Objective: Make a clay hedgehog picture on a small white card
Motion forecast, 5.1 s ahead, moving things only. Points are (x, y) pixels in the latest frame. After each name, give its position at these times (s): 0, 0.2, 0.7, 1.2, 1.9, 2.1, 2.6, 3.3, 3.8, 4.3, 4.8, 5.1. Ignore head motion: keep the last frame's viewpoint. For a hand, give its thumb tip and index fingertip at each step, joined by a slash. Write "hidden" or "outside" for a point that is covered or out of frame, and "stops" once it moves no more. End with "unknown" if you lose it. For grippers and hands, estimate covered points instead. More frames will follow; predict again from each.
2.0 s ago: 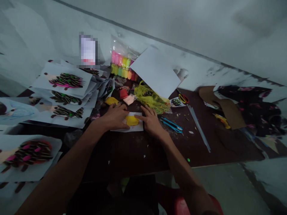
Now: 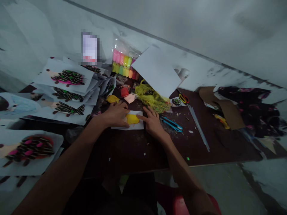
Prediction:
right hand: (146, 120)/(136, 115) (147, 122)/(137, 115) (146, 122)/(136, 117) (144, 125)/(133, 119) (141, 128)/(132, 123) (140, 128)/(131, 123) (143, 127)/(135, 123) (143, 128)/(135, 123) (145, 125)/(135, 118) (144, 126)/(135, 120) (138, 127)/(131, 119) (137, 128)/(130, 119)

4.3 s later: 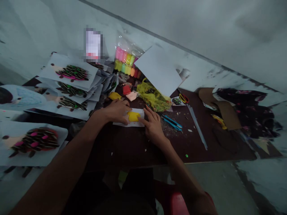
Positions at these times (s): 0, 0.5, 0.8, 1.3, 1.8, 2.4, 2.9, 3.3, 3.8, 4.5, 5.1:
left hand: (127, 122)/(131, 113) (127, 122)/(131, 113) (126, 122)/(130, 114) (127, 122)/(130, 113) (126, 122)/(130, 113) (127, 123)/(130, 113) (127, 122)/(131, 113) (126, 123)/(131, 112) (126, 122)/(131, 111) (126, 122)/(131, 111) (125, 107)/(131, 106)
right hand: (145, 124)/(137, 118) (139, 124)/(132, 117) (138, 125)/(131, 117) (140, 124)/(134, 114) (139, 125)/(131, 117) (139, 127)/(132, 119) (142, 126)/(136, 120) (145, 126)/(137, 118) (147, 125)/(138, 117) (140, 122)/(132, 117) (139, 120)/(131, 115)

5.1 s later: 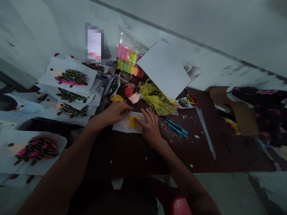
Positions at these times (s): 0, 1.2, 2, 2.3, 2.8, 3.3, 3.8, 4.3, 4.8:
left hand: (127, 111)/(132, 110) (126, 126)/(133, 114) stops
right hand: (141, 124)/(133, 119) (138, 131)/(128, 128) (138, 129)/(129, 126) (139, 131)/(129, 128) (141, 130)/(131, 127) (141, 130)/(130, 125) (144, 130)/(134, 123) (137, 134)/(134, 126) (134, 130)/(133, 120)

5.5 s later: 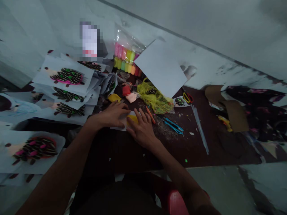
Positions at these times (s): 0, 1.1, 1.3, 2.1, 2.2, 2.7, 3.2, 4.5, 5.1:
right hand: (127, 128)/(128, 118) (135, 128)/(135, 120) (135, 126)/(135, 118) (135, 130)/(137, 120) (136, 129)/(137, 120) (136, 125)/(136, 117) (137, 128)/(137, 120) (136, 131)/(137, 123) (135, 129)/(136, 120)

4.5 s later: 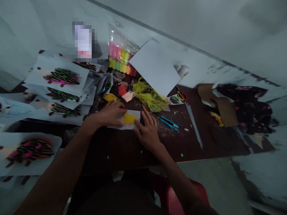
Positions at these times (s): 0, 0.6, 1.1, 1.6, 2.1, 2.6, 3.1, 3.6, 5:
left hand: (122, 123)/(127, 113) (121, 123)/(127, 113) (119, 106)/(127, 104) (119, 109)/(124, 108) stops
right hand: (134, 129)/(134, 121) (132, 127)/(133, 119) (137, 117)/(133, 111) (128, 124)/(125, 118) (125, 124)/(123, 117) (123, 122)/(122, 115) (130, 116)/(128, 110) (126, 125)/(124, 118) (127, 131)/(124, 124)

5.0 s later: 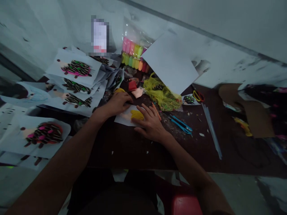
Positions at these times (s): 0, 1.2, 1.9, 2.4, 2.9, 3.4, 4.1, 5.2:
yellow clay lump: (119, 91) (119, 91) (119, 91) (120, 91) (124, 95) (125, 95) stops
left hand: (130, 105)/(133, 103) (129, 104)/(132, 103) (128, 103)/(133, 104) (128, 101)/(134, 102) (125, 97)/(130, 94) (123, 96)/(129, 95) (123, 96)/(129, 92) (123, 96)/(130, 95)
right hand: (134, 128)/(132, 121) (137, 122)/(136, 115) (141, 120)/(139, 116) (154, 115)/(147, 113) (148, 114)/(147, 115) (148, 112)/(147, 114) (142, 90)/(140, 92) (145, 93)/(144, 95)

